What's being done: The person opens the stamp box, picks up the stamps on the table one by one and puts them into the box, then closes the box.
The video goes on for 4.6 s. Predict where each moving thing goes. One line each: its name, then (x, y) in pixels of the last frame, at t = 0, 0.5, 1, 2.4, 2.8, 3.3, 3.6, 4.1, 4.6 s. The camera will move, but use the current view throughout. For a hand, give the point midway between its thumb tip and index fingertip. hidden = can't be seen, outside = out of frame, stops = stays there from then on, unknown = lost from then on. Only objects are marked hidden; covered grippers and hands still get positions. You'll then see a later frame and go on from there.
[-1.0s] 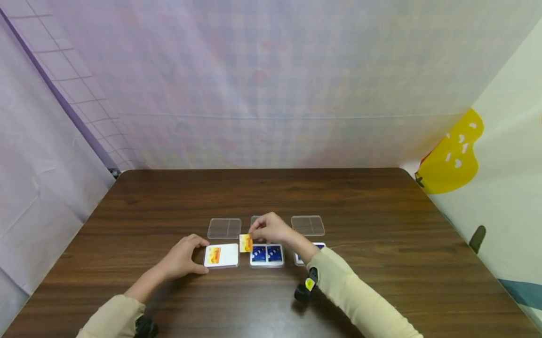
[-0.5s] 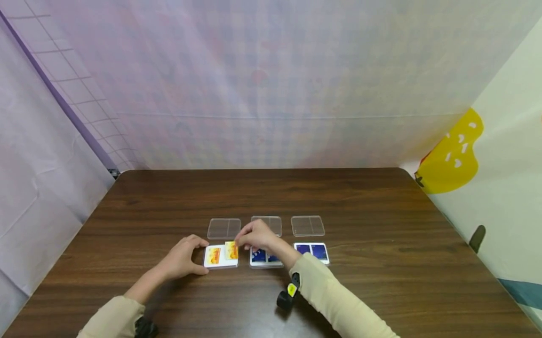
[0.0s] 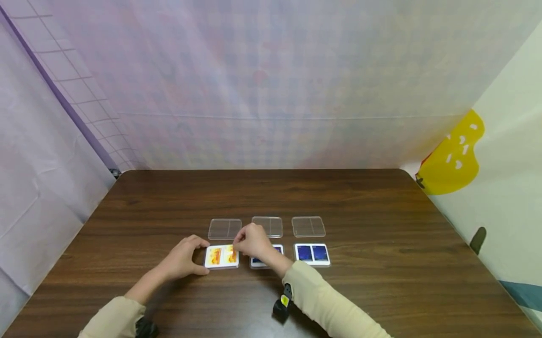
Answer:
clear plastic box lid: (225, 229) (225, 229) (225, 229) (225, 229) (225, 229) (227, 228) (227, 235) (224, 252) (223, 256)
right hand: (244, 242) (245, 244) (246, 237) (242, 225) (242, 227) (245, 226) (246, 233) (244, 249) (241, 254)

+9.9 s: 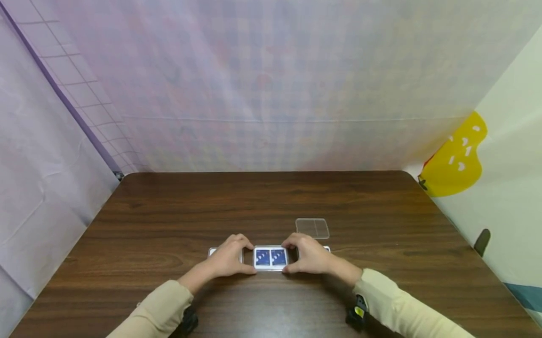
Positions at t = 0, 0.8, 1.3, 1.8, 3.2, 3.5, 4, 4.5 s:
clear plastic box lid: (313, 228) (313, 228) (313, 228) (313, 228) (318, 235) (320, 250) (317, 256) hidden
left hand: (263, 257) (264, 257) (291, 252) (308, 254) stops
right hand: (290, 256) (290, 255) (316, 226) (328, 224) (334, 236) (336, 247) (332, 255) unknown

